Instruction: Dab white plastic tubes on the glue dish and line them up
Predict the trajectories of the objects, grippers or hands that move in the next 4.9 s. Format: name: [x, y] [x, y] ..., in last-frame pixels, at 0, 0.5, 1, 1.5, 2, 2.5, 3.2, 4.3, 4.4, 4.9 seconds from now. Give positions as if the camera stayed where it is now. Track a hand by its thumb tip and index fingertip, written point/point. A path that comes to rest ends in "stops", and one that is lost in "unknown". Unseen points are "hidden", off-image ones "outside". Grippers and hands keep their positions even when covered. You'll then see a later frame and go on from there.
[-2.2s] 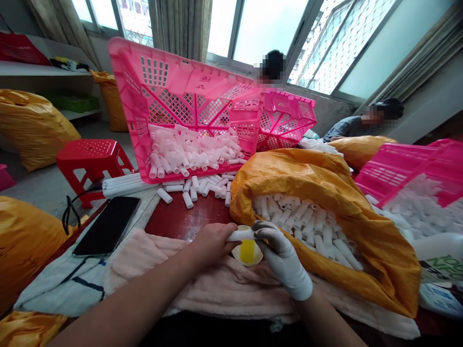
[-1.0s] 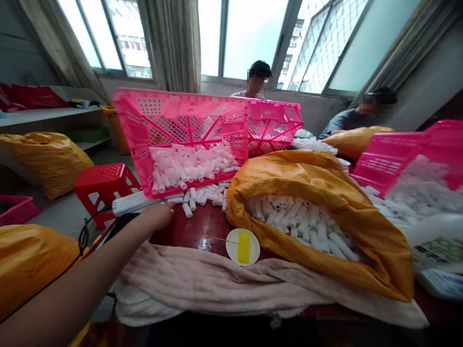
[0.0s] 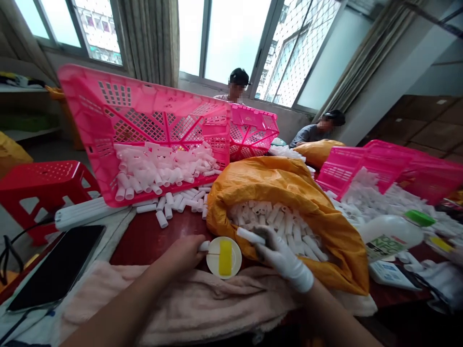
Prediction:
long white plastic tube: [250, 236] [231, 244] [230, 254] [229, 265] [226, 241] [224, 238] [223, 241] hidden hidden hidden
short white plastic tube: [162, 219] [162, 219] [162, 219] [162, 219] [162, 219] [162, 219] [162, 219] [157, 232] [164, 231] [202, 240]
left hand: [204, 251]/[203, 252] [207, 252]/[205, 253] [207, 252]/[205, 252] [207, 251]/[205, 252] [210, 248]/[208, 247] [216, 252]/[208, 250] [212, 250]/[207, 249] [156, 231]/[161, 226] [160, 234]/[167, 226] [200, 245]/[202, 243]
right hand: [257, 239]/[254, 226] [240, 249]/[232, 241] [239, 259]/[231, 252] [240, 268]/[233, 266] [236, 244]/[236, 236] [238, 238]/[237, 237] [223, 239]/[220, 233] unknown

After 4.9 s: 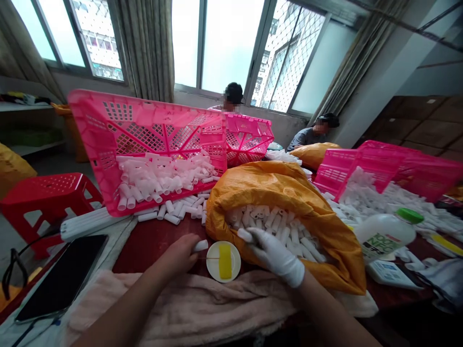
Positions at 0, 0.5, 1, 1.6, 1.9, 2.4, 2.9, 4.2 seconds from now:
short white plastic tube: [201, 246] [204, 252] [205, 252] [205, 248] [212, 251] [262, 305] hidden hidden
long white plastic tube: [246, 236] [227, 252] [228, 266] [224, 249] [222, 248] [281, 307] hidden hidden
short white plastic tube: [172, 219] [172, 219] [172, 219] [172, 219] [172, 219] [172, 219] [177, 223] [204, 255]
left hand: [199, 251]/[201, 249] [205, 256]/[202, 257] [205, 256]/[202, 257] [202, 253]/[203, 251] [211, 259]/[205, 258] [206, 258]/[209, 252] [180, 230]/[183, 218] [204, 258]/[201, 259]
right hand: [245, 238]/[241, 231] [237, 254]/[227, 248] [236, 271]/[227, 266] [235, 252]/[233, 243] [221, 243]/[218, 249] [282, 293]/[276, 285] [303, 277]/[295, 266] [237, 266]/[228, 257]

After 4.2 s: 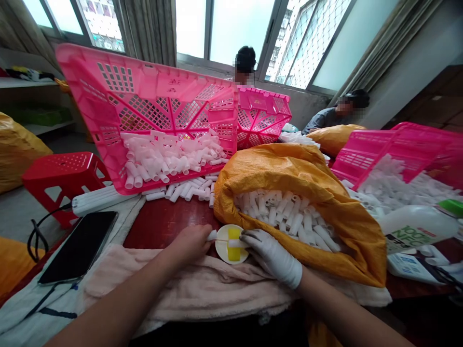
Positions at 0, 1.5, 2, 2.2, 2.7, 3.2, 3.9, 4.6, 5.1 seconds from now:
short white plastic tube: [212, 235] [287, 288] hidden hidden hidden hidden hidden hidden hidden
long white plastic tube: [237, 243] [306, 294] hidden hidden hidden hidden hidden hidden hidden
short white plastic tube: hidden hidden [208, 198] [210, 227] [213, 233] [215, 232] [215, 229] [232, 261] hidden
long white plastic tube: hidden hidden hidden hidden [243, 227] [239, 242] [235, 237] [242, 259] hidden
left hand: [212, 238]/[209, 239] [221, 220]/[222, 214] [204, 209]/[203, 208] [211, 230]/[208, 231] [214, 237]/[211, 237] [215, 237]/[211, 237] [216, 234]/[214, 232] [235, 264]/[228, 262] [211, 219]/[213, 217]
right hand: [246, 248]/[237, 239] [304, 285]/[298, 276] [326, 262]/[316, 253] [265, 205]/[268, 208] [250, 231]/[242, 223] [246, 248]/[237, 242] [246, 240]/[242, 232] [244, 244]/[240, 257] unknown

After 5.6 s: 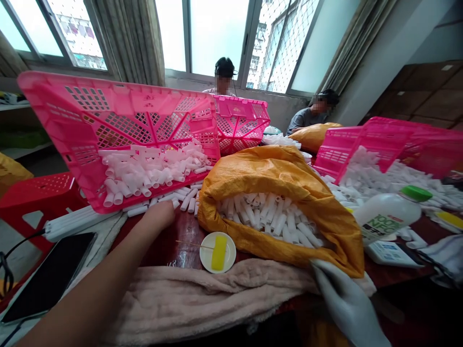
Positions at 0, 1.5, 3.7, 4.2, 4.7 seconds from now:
short white plastic tube: hidden hidden [178, 220] [196, 244] [197, 241]
right hand: [316, 272]/[309, 260] [230, 263]/[220, 259] [267, 230]/[260, 223] unknown

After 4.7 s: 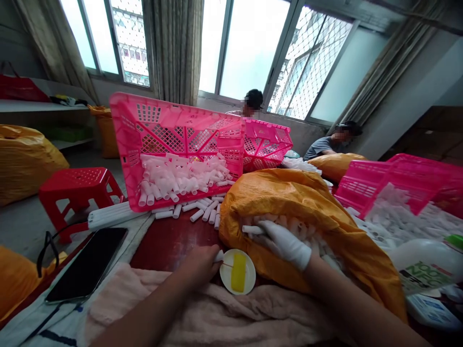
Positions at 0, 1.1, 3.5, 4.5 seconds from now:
long white plastic tube: [253, 229] [240, 276] hidden hidden
short white plastic tube: hidden hidden [195, 225] [218, 257]
left hand: [221, 263]/[216, 261] [221, 263]/[216, 263] [195, 225]/[196, 225] [217, 263]/[214, 264]
right hand: [255, 238]/[250, 231] [253, 282]/[242, 275] unknown

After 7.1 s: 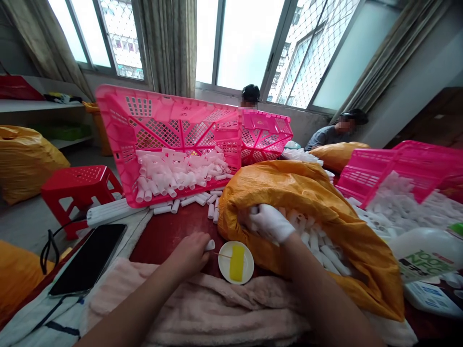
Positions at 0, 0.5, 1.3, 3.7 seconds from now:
long white plastic tube: hidden [244, 246] [237, 268] hidden
left hand: [208, 250]/[208, 250] [217, 254]/[211, 253] [217, 256]/[212, 254] [209, 248]/[210, 246]
right hand: [250, 220]/[252, 218] [250, 247]/[243, 243] [248, 274]/[239, 267] [247, 214]/[252, 215]

